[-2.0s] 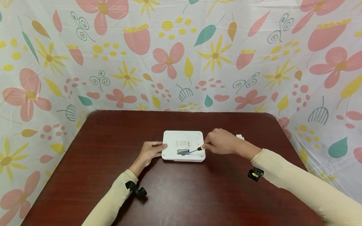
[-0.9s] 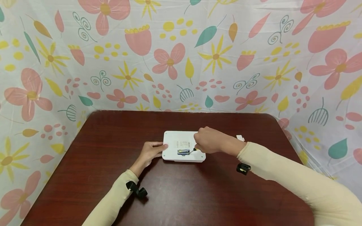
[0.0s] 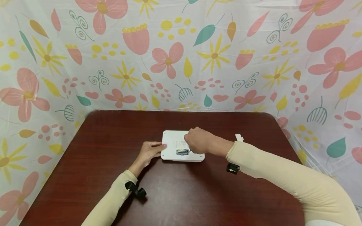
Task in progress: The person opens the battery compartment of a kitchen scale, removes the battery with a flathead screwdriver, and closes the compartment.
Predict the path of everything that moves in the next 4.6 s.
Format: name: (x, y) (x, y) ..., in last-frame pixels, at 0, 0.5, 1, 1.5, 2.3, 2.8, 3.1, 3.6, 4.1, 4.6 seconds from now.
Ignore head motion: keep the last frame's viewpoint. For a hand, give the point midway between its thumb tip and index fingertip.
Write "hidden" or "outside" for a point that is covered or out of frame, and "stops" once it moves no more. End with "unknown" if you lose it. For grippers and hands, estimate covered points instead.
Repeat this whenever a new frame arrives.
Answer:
yellow-handled flathead screwdriver: (190, 149) (194, 149) (194, 149) (194, 149) (197, 148) (200, 148) (202, 148) (203, 149) (204, 149) (208, 146)
right hand: (198, 146) (203, 146) (203, 146) (204, 147) (207, 148) (210, 149) (209, 148) (209, 148) (210, 149) (216, 147)

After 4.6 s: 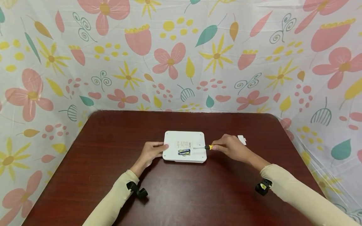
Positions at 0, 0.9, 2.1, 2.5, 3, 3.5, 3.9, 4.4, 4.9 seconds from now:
yellow-handled flathead screwdriver: (210, 147) (231, 140) (236, 146) (236, 146) (237, 146) (237, 149) stops
right hand: (218, 148) (239, 141) (242, 149) (243, 148) (244, 147) (246, 139) (234, 133) (207, 142) (194, 149)

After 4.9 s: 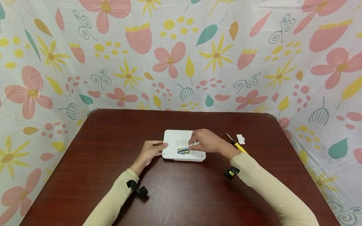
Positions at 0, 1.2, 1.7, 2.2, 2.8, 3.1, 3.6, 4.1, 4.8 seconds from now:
blue and yellow AAA battery: (183, 150) (183, 149) (195, 142) (214, 137) (218, 138) (218, 139) stops
right hand: (194, 148) (192, 150) (204, 145) (222, 140) (226, 140) (226, 141) (227, 143) (228, 142) (224, 135)

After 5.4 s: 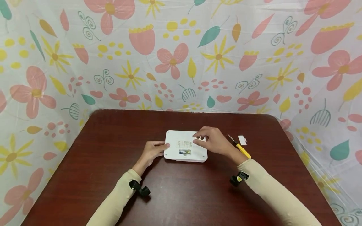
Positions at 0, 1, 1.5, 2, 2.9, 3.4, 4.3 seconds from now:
blue and yellow AAA battery: (185, 153) (185, 153) (182, 153) (182, 153) (182, 153) (182, 152) (203, 141)
right hand: (199, 140) (189, 153) (194, 153) (195, 150) (193, 152) (195, 151) (211, 144)

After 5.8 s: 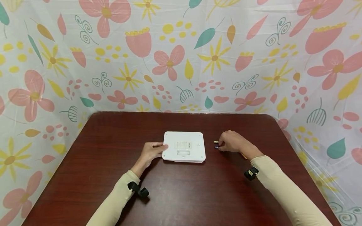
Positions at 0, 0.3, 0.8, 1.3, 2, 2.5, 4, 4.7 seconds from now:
white plastic battery cover: (240, 139) (240, 139) (240, 139) (240, 139) (240, 140) (240, 140) (233, 133) (221, 132)
right hand: (226, 149) (226, 149) (226, 145) (242, 134) (249, 139) (249, 141) (242, 131) (229, 132)

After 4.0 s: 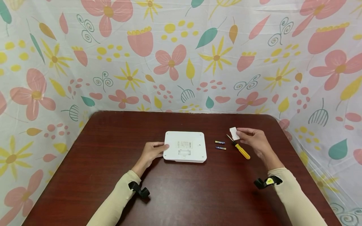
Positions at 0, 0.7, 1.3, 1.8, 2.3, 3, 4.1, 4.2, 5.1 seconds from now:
white plastic battery cover: (234, 133) (223, 132) (201, 139) (187, 147) (183, 151) stops
right hand: (243, 131) (231, 132) (210, 139) (196, 149) (191, 152) (189, 155) (189, 154) (190, 154) (190, 158)

